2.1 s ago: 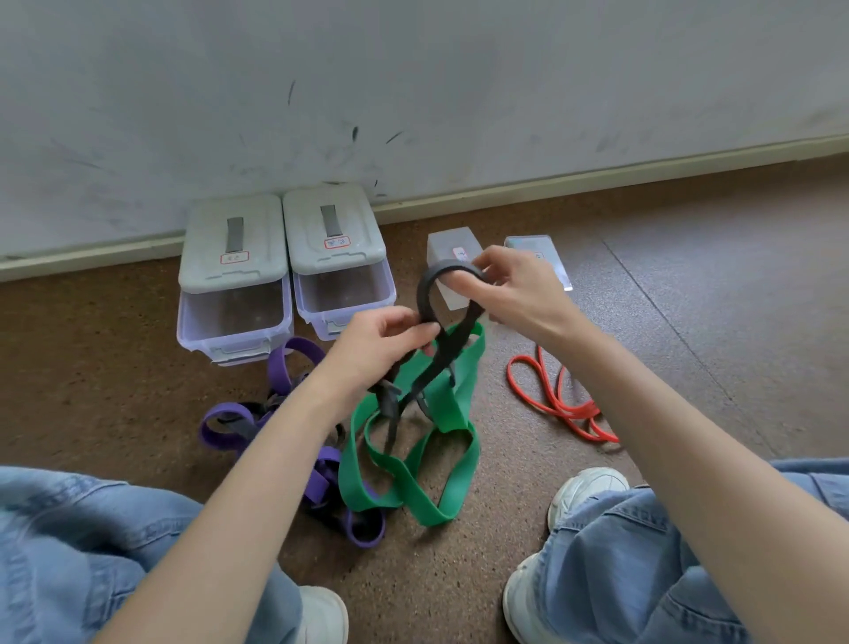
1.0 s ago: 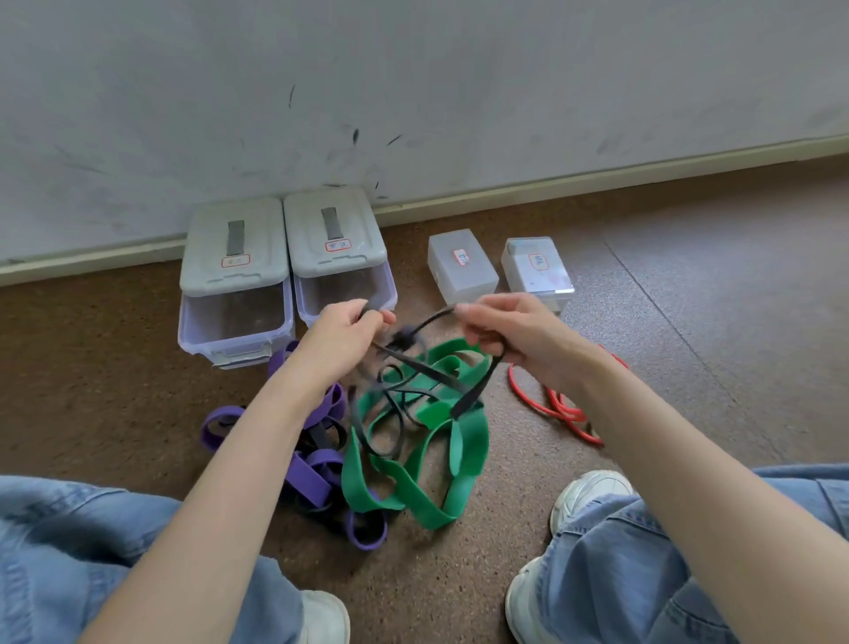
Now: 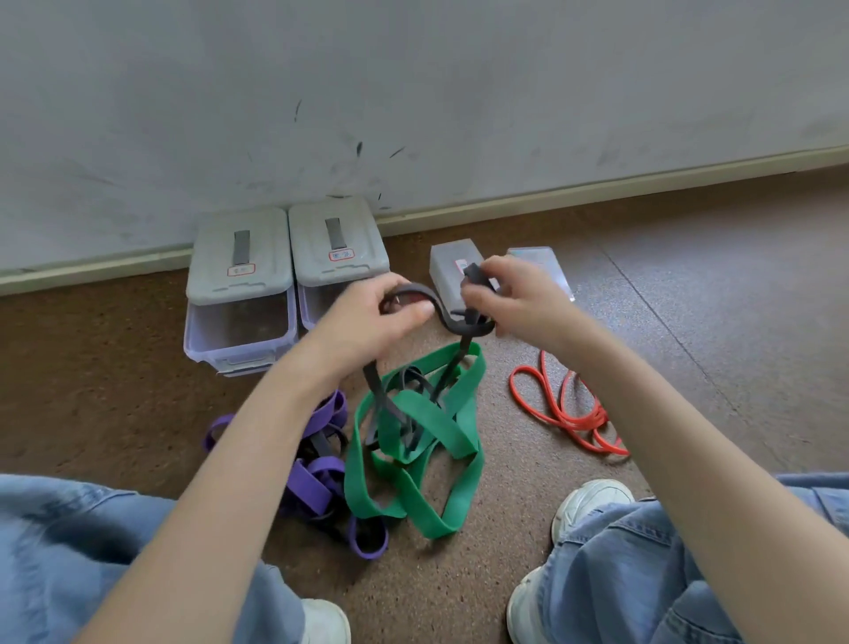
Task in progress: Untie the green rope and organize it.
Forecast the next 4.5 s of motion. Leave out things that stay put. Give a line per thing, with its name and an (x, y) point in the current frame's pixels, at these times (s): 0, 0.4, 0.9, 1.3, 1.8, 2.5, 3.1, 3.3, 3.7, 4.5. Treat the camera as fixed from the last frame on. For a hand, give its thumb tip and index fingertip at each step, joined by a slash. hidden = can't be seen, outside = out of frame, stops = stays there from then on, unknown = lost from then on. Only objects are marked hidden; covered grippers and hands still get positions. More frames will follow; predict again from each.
thin black elastic band: (431, 339) (426, 353) (465, 350) (435, 352) (433, 283) (444, 339) (444, 341) (369, 366) (360, 356) (161, 504)
left hand: (435, 302)/(430, 296) (461, 363)/(450, 303) (433, 417)/(424, 445) (452, 332)/(447, 329) (419, 278)/(421, 304) (441, 338)/(447, 342) (429, 406)/(431, 405) (349, 317)/(345, 317) (333, 266)/(352, 285) (121, 448)/(77, 443)
right hand: (461, 293)/(460, 292) (457, 268)/(438, 291) (513, 244)/(493, 258) (442, 367)/(440, 364) (489, 296)/(490, 303) (442, 352)/(431, 320) (538, 220)/(538, 215) (505, 376)/(504, 355) (336, 376)/(332, 337) (119, 494)/(160, 472)

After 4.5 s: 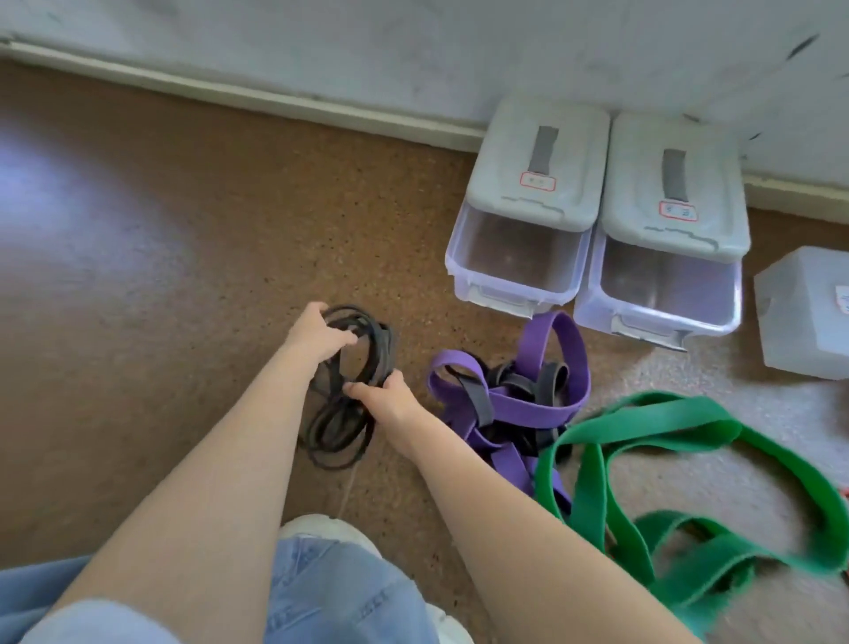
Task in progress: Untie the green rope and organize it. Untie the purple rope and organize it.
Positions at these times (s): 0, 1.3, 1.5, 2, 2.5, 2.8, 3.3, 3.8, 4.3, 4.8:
green elastic band: (677, 498) outside outside outside outside outside hidden hidden hidden hidden
tangled purple and black bands: (515, 405) (515, 405) (515, 405) (515, 405) (515, 405) (515, 405) (513, 435) (622, 436) outside outside
left hand: (355, 334)/(319, 304) (630, 485)/(620, 425) (659, 495)/(628, 450) (679, 534)/(644, 468) (660, 533)/(631, 480) (626, 500)/(627, 467) (498, 437)/(504, 379) (534, 405)/(520, 376) unknown
right hand: (344, 385)/(374, 373) (773, 551)/(801, 540) (714, 620)/(721, 591) (800, 570)/(844, 566) (765, 562)/(776, 549) (747, 508)/(740, 486) (496, 487)/(536, 427) (699, 451)/(710, 366) unknown

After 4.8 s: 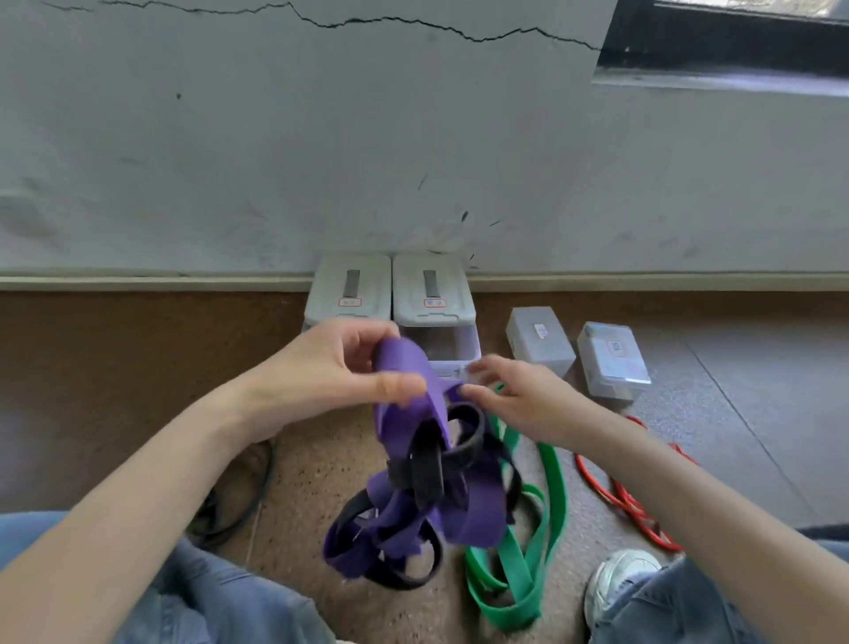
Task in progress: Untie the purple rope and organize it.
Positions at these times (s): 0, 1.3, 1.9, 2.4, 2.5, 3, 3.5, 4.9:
tangled purple and black bands: (424, 471) (417, 437) (433, 464) (381, 430) (388, 431) (441, 458) (445, 430) (441, 436)
left hand: (432, 397)/(417, 381) (379, 346)/(354, 359) (461, 368)/(462, 379) (410, 297)/(428, 328) (415, 307)/(439, 334) (350, 330)/(355, 355) (418, 366)/(413, 355) (398, 327)/(412, 336)
right hand: (454, 386)/(461, 379) (476, 326)/(457, 308) (502, 326)/(494, 303) (389, 477)/(389, 422) (381, 476)/(380, 429) (454, 337)/(432, 329) (497, 290)/(476, 288) (453, 340)/(460, 303)

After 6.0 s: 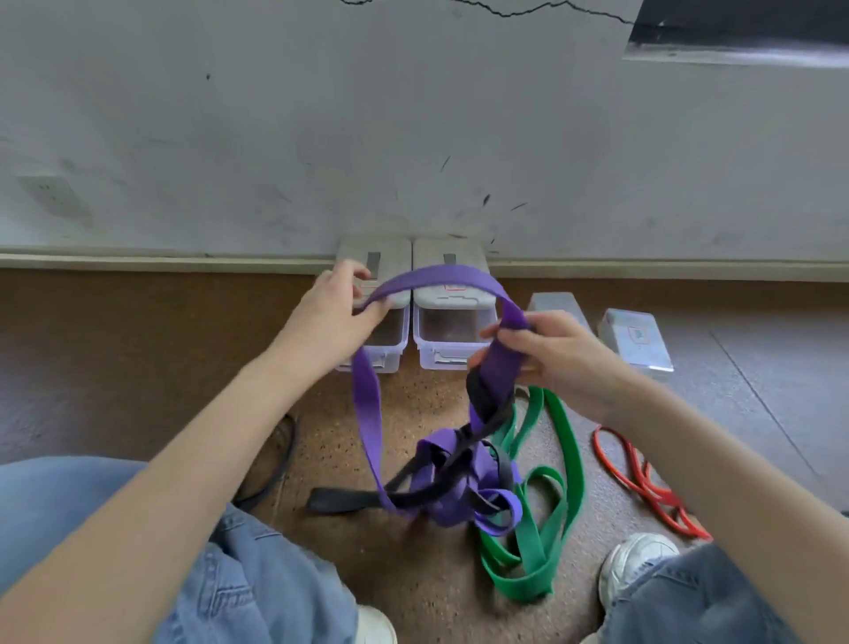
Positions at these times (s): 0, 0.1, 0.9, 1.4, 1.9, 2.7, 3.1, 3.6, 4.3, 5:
tangled purple and black bands: (451, 438) (448, 437) (433, 414) (477, 420) (390, 371) (422, 402) (455, 442) (407, 397) (414, 409) (425, 405)
left hand: (395, 306)/(370, 286) (401, 363)/(372, 313) (427, 299)/(433, 325) (485, 381)/(457, 358) (396, 301)/(387, 258) (400, 358)/(397, 348) (408, 333)/(386, 313) (428, 343)/(435, 293) (412, 294)/(411, 231) (449, 297)/(449, 288)
right hand: (494, 335)/(478, 336) (496, 309)/(479, 306) (451, 397)/(468, 351) (495, 330)/(484, 330) (493, 364)/(490, 336) (477, 331)/(476, 334) (495, 267)/(473, 294) (511, 336)/(514, 353) (412, 430)/(390, 393) (493, 289)/(490, 279)

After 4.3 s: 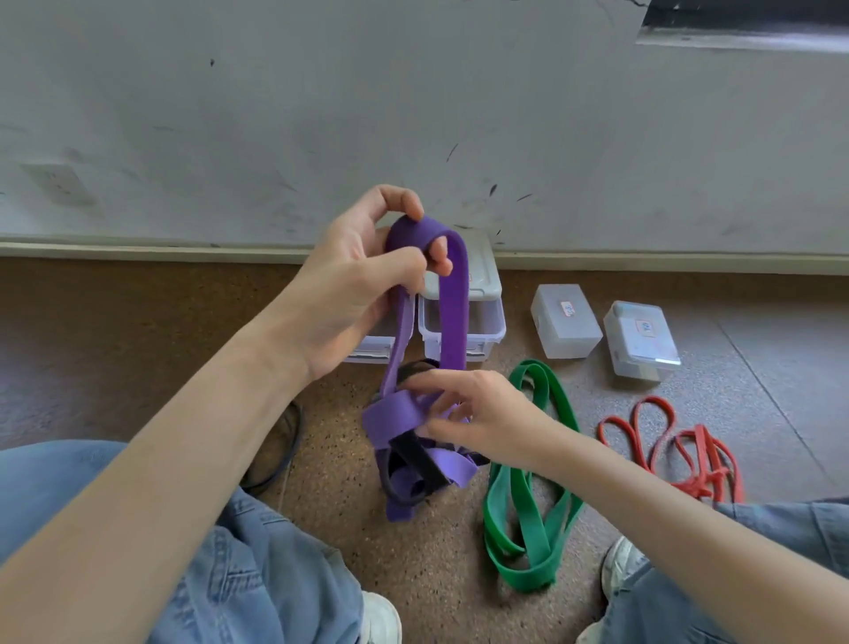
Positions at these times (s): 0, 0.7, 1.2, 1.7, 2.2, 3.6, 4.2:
tangled purple and black bands: (422, 398) (432, 394) (393, 452) (419, 467) (437, 389) (457, 425) (465, 412)
left hand: (421, 282)/(420, 218) (457, 286)/(457, 277) (415, 330)/(402, 329) (429, 320)/(424, 295) (466, 261)/(452, 265) (460, 313)/(446, 317) (406, 268)/(375, 291)
right hand: (419, 420)/(397, 383) (502, 278)/(499, 268) (487, 313)/(509, 324) (481, 375)/(491, 362) (440, 397)/(433, 380) (532, 258)/(520, 260) (494, 321)/(480, 333)

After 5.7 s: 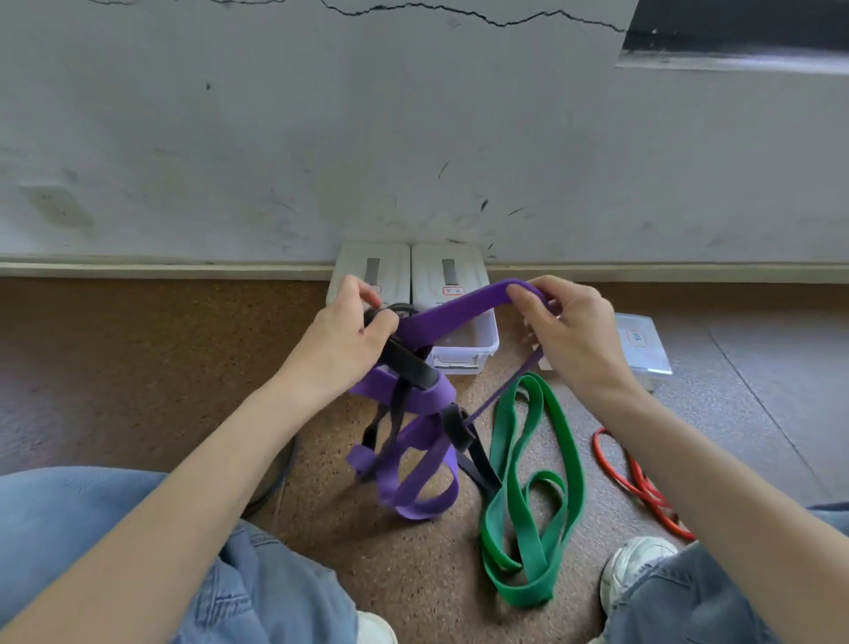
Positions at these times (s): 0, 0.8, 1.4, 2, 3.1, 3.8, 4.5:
tangled purple and black bands: (422, 398) (435, 417) (460, 405) (462, 374) (498, 457) (379, 399) (430, 424)
left hand: (390, 304)/(379, 298) (436, 309)/(398, 288) (345, 284)/(376, 283) (404, 301)/(415, 309) (494, 416)/(480, 377) (388, 255)/(411, 263) (468, 399)/(473, 386)
right hand: (512, 283)/(505, 290) (461, 341)/(477, 324) (488, 370)/(472, 336) (514, 283)/(491, 308) (473, 329)/(463, 370) (467, 392)/(479, 315) (482, 290)/(479, 292)

